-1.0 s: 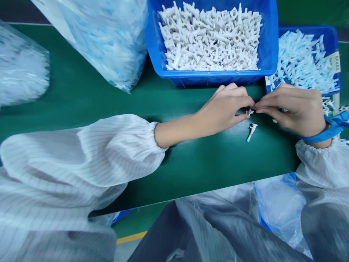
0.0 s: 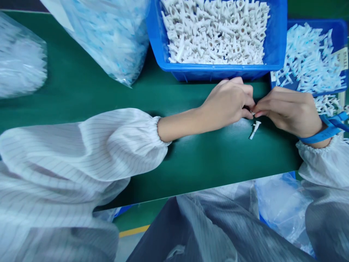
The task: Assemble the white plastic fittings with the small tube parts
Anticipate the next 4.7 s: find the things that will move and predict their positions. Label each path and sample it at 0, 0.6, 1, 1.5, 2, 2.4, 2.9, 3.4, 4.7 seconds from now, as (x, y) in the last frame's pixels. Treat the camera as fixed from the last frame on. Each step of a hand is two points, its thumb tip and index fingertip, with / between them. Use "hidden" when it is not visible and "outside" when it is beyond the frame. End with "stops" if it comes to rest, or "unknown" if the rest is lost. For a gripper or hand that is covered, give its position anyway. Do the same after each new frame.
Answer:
white plastic fitting: hidden hidden hidden hidden hidden (269, 87) (253, 104) (249, 109) (253, 112)
left hand: (250, 114)/(250, 115) (250, 108)/(248, 115) (252, 87)/(250, 97) (233, 65)/(220, 66) (231, 60)/(226, 64) (260, 89)/(255, 99) (251, 106)/(249, 106) (244, 108)/(247, 109) (248, 111)/(247, 115)
right hand: (255, 110)/(248, 119) (261, 109)/(250, 119) (260, 111)/(256, 118) (297, 92)/(297, 86) (281, 77)/(282, 75) (284, 90)/(281, 87) (257, 103)/(250, 109) (253, 108)/(255, 109) (254, 112)/(253, 117)

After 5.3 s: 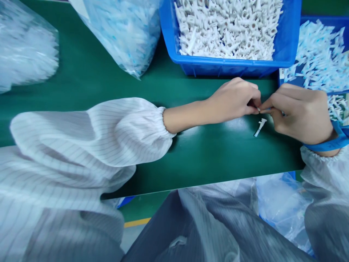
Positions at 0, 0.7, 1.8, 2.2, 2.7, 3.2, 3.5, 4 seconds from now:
small blue-tipped tube: hidden hidden hidden hidden (286, 88) (264, 106) stops
left hand: (256, 108)/(252, 112) (257, 109)/(259, 101) (211, 55)/(221, 44) (220, 35)/(232, 29) (252, 105)/(251, 112) (248, 103)/(253, 107) (250, 104)/(251, 108) (251, 104)/(251, 109)
right hand: (274, 104)/(266, 114) (275, 102)/(263, 115) (279, 78)/(285, 74) (281, 75)/(284, 77) (274, 94)/(289, 93) (263, 106)/(256, 110) (262, 105)/(256, 109) (264, 101)/(254, 108)

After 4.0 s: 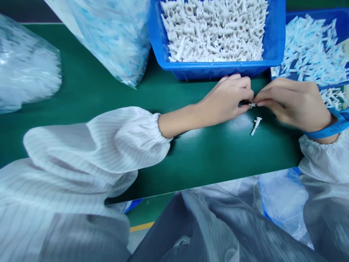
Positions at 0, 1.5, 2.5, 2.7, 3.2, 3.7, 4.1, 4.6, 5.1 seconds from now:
left hand: (247, 103)/(248, 107) (252, 103)/(249, 110) (250, 103)/(251, 109) (247, 102)/(249, 107) (240, 44)/(233, 39) (241, 32)/(222, 49) (229, 21)/(238, 16) (247, 97)/(254, 101) (249, 101)/(248, 103)
right hand: (259, 99)/(249, 107) (266, 99)/(254, 110) (269, 104)/(258, 112) (269, 103)/(256, 109) unknown

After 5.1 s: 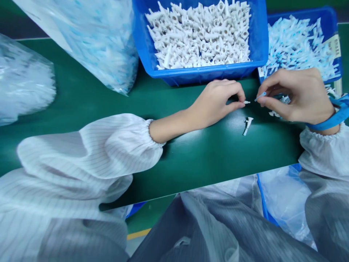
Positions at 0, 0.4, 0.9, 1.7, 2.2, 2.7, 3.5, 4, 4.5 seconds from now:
white plastic fitting: (246, 103) (242, 98) (248, 101) (248, 101) (246, 103) (251, 104) (249, 109) stops
small blue-tipped tube: (261, 96) (259, 98) (258, 100) (262, 96) (252, 100) hidden hidden hidden hidden
left hand: (241, 102)/(241, 104) (243, 99)/(249, 95) (244, 99)/(248, 103) (244, 98)/(247, 104) (240, 102)/(245, 103) (249, 104)/(246, 106) (249, 108)/(248, 108) (247, 107)/(248, 110) (247, 107)/(248, 111)
right hand: (254, 100)/(260, 99) (259, 100)/(256, 102) (255, 102)/(247, 104) (253, 100)/(251, 102) (251, 99)/(247, 105) (250, 101)/(248, 107) (257, 104)/(248, 111) stops

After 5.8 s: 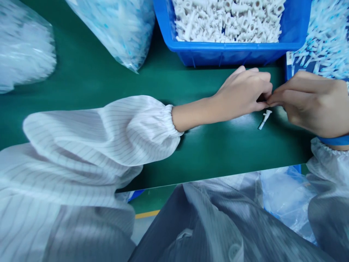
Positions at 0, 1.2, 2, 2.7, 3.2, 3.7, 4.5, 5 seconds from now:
small blue-tipped tube: hidden hidden hidden (294, 79) (278, 92) (268, 95) hidden hidden
left hand: (265, 101)/(262, 107) (269, 31)/(234, 46) (287, 85)/(277, 91) (258, 96)/(259, 100) (258, 99)/(260, 97) (261, 98)/(259, 100) stops
right hand: (285, 94)/(265, 105) (298, 101)/(290, 105) (291, 58)/(297, 55) (287, 81)/(287, 81) (273, 96)/(269, 95) (269, 98)/(262, 98) (279, 90)/(264, 95) (279, 89)/(261, 94)

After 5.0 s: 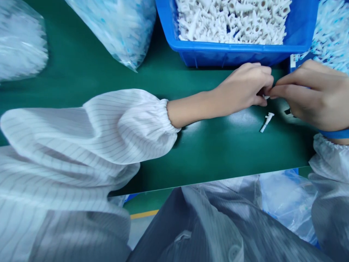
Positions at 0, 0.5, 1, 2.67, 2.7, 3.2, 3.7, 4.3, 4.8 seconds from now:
left hand: (260, 101)/(259, 102) (260, 99)/(257, 102) (258, 100)/(262, 103) (248, 21)/(258, 16) (237, 27)/(249, 15) unknown
right hand: (281, 90)/(263, 94) (276, 98)/(260, 99) (276, 95)/(259, 99) (275, 91)/(264, 99) (274, 92)/(263, 99) unknown

